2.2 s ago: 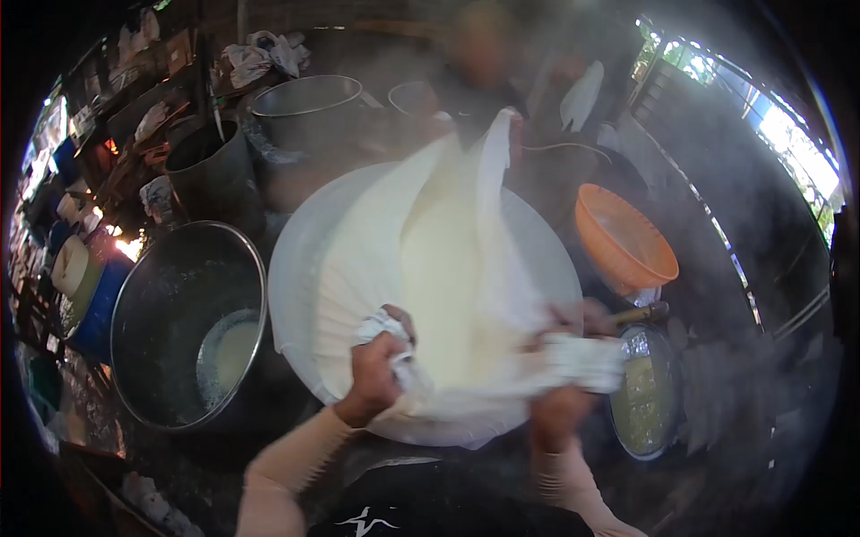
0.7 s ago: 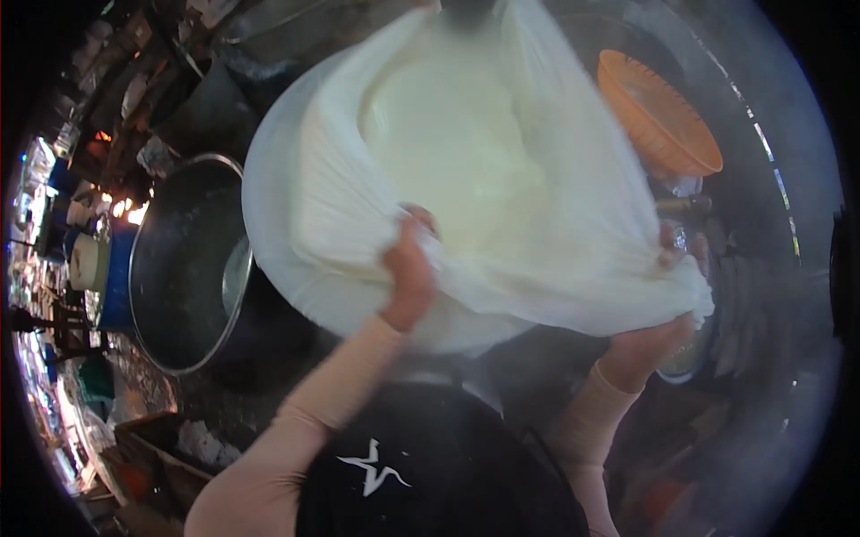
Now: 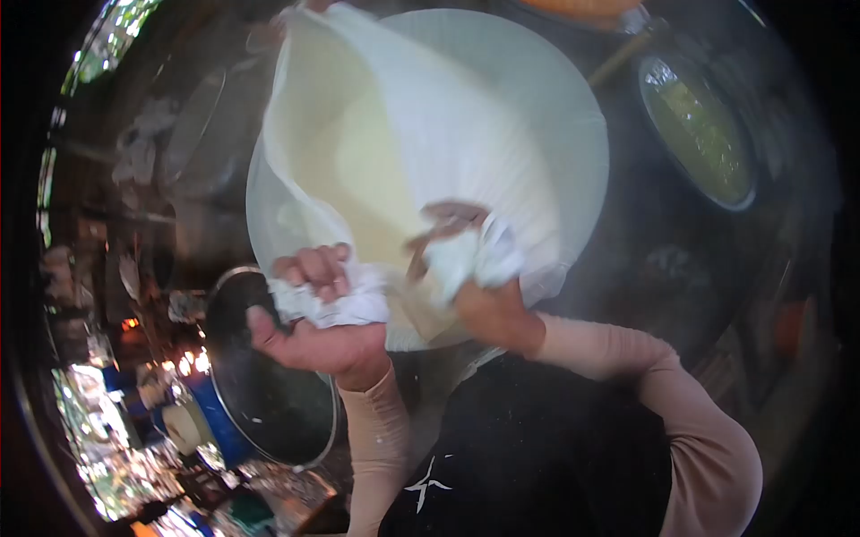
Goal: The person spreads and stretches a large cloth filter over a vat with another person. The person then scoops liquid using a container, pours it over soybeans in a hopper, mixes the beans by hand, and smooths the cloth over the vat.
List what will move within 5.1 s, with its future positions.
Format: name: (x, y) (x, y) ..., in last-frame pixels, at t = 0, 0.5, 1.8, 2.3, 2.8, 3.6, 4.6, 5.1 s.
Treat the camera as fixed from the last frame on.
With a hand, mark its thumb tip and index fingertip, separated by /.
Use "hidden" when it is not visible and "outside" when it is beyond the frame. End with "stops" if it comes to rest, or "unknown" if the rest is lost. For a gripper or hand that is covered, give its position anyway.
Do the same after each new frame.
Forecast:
large white filter cloth: (410, 175) (523, 110) (404, 163) (327, 218) (407, 169) (524, 147) (473, 158) (570, 82)
left hand: (245, 319)/(287, 291) (386, 185)/(429, 184) (394, 245)/(452, 234) (263, 296)/(270, 285) (493, 181)/(503, 170) (306, 276)/(330, 257) (264, 314)/(284, 290) (341, 200)/(377, 184)
right hand: (456, 238)/(450, 201) (689, 129)/(670, 89) (624, 81)/(600, 58) (421, 253)/(409, 205) (645, 95)/(635, 72) (577, 160)/(586, 111) (387, 275)/(386, 258) (734, 136)/(718, 92)

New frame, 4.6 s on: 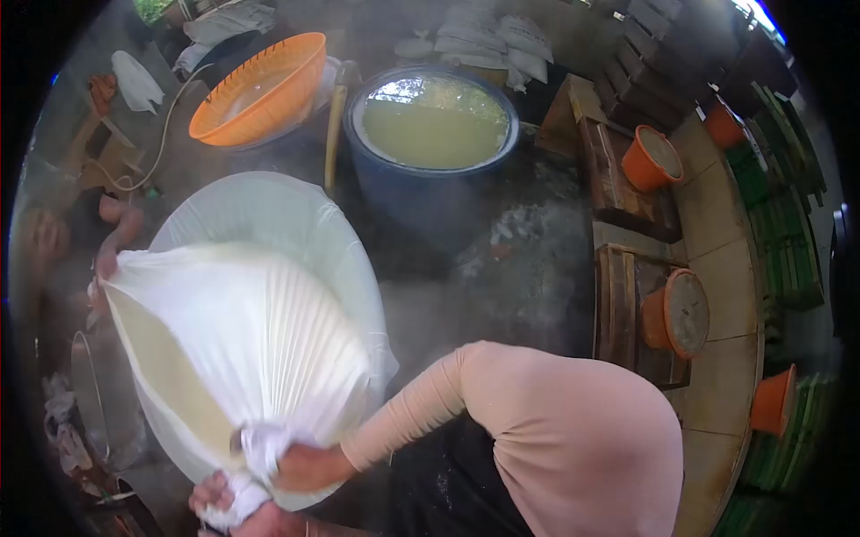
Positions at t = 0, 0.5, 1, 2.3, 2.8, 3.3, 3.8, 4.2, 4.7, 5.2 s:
large white filter cloth: (242, 349) (221, 282) (162, 425) (185, 503) (180, 403) (194, 443) (203, 380) (196, 398) (181, 485) (213, 376)
left hand: (207, 526)/(207, 507) (192, 437)/(202, 414) outside/(146, 532) outside (196, 469)/(206, 439) outside (241, 441)/(241, 432) (179, 524)/(172, 497) (209, 532)/(219, 516) (226, 386)/(239, 361)
right hand: (255, 460)/(249, 450) (329, 196)/(305, 166) (176, 187)/(166, 219) (239, 476)/(213, 490) (272, 136)/(221, 151) (253, 429)/(261, 414) (279, 218)/(275, 173) (236, 218)/(224, 213) (188, 379)/(171, 355) (269, 130)/(261, 124)

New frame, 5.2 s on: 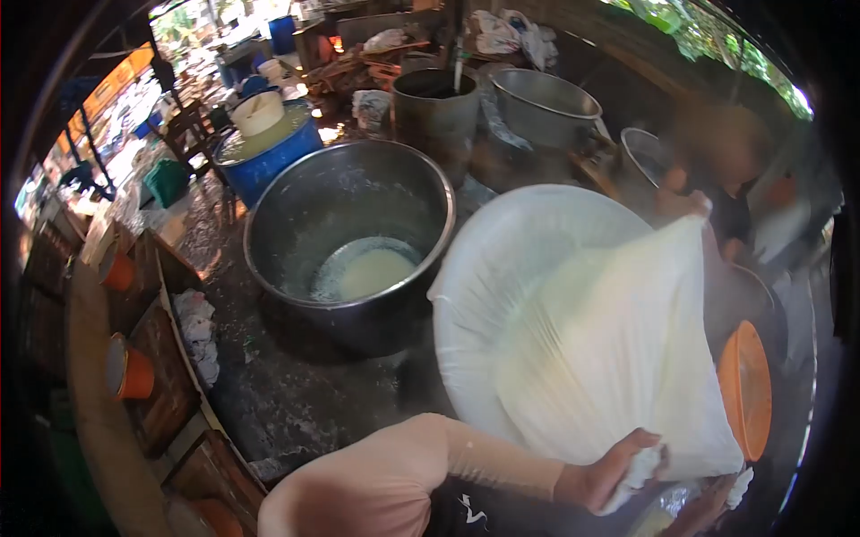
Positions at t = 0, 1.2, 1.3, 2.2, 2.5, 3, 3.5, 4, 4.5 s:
large white filter cloth: (618, 356) (607, 348) (616, 357) (602, 344) (620, 322) (674, 414) (658, 376) (652, 338) (674, 376)
left hand: (648, 428)/(657, 452) (614, 351)/(635, 380) (562, 280)/(594, 310) (632, 405)/(638, 423) (491, 219)/(533, 248) (580, 289)/(582, 324) (632, 382)/(634, 423) (563, 287)/(567, 309) (603, 409)/(603, 420)
right hand: (731, 472)/(736, 457) (710, 441)/(710, 436) (703, 431)/(702, 426) (716, 456)/(728, 447) (691, 426)/(700, 413) (698, 489)/(716, 483) (695, 490)/(705, 477) (584, 426)/(601, 411) (709, 497)/(707, 493)

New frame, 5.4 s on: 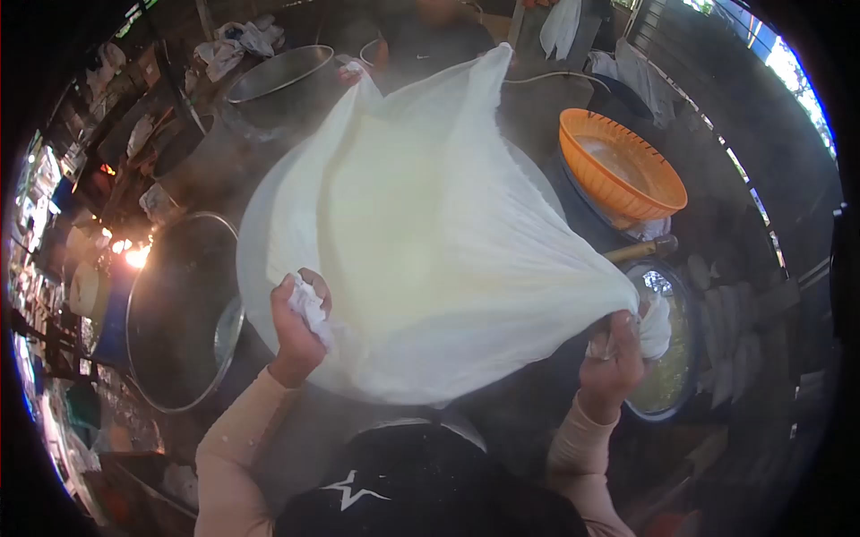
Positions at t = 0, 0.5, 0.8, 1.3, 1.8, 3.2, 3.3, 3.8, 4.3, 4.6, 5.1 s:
large white filter cloth: (423, 242) (465, 239) (397, 247) (389, 222) (405, 232) (428, 296) (426, 320) (415, 291) (409, 292) (409, 285) (400, 266)
left hand: (289, 274)/(316, 291) (298, 269)/(372, 288) (109, 255)/(143, 272) (119, 259)/(139, 285) (131, 277)/(143, 300) (89, 382)/(106, 385) (102, 395)/(118, 381) (207, 410)/(216, 398) (228, 439)/(231, 434) (228, 434)/(228, 433) (266, 439)/(290, 436)
right hand: (613, 313)/(611, 290) (609, 292)/(607, 296) (567, 280)/(573, 289) (597, 304)/(607, 287) (624, 318)/(634, 298) (731, 432)/(720, 408) (703, 455)/(696, 434) (609, 453)/(603, 440) (604, 462)/(597, 450) (614, 467)/(607, 452) (557, 459)/(551, 462)

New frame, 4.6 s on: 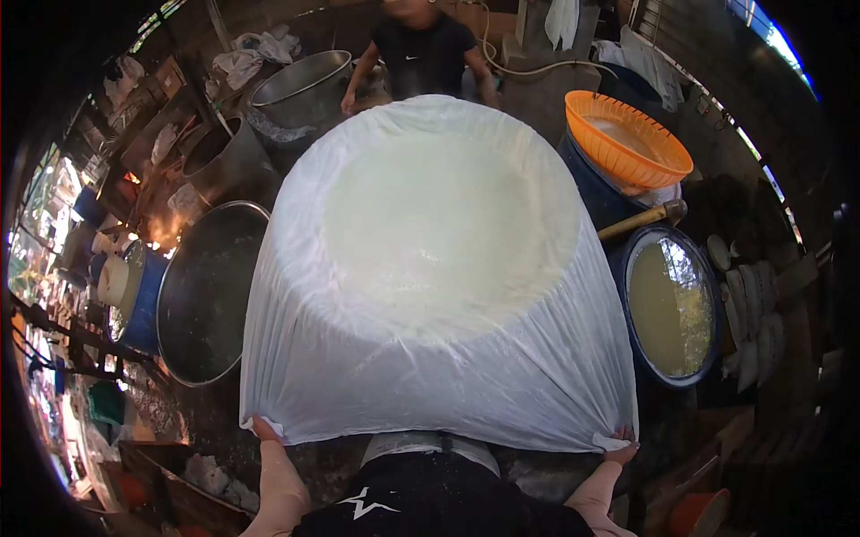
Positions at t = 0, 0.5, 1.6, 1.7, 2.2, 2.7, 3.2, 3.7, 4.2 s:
large white filter cloth: (433, 255) (424, 239) (433, 221) stops
left hand: (254, 408)/(254, 409) (291, 409)/(316, 408) (361, 417)/(365, 407) (347, 420)/(358, 404) (348, 431)/(399, 424) (480, 461)/(534, 456) (594, 446)/(631, 457) (677, 422)/(693, 414) (716, 406)/(716, 392)
right hand: (640, 438)/(632, 424) (583, 430)/(577, 434) (523, 482)/(524, 481) (503, 496)/(510, 493) (458, 510)/(463, 506) (559, 507)/(572, 504) (653, 464)/(666, 451) (693, 423)/(695, 414) (743, 372)/(742, 365)

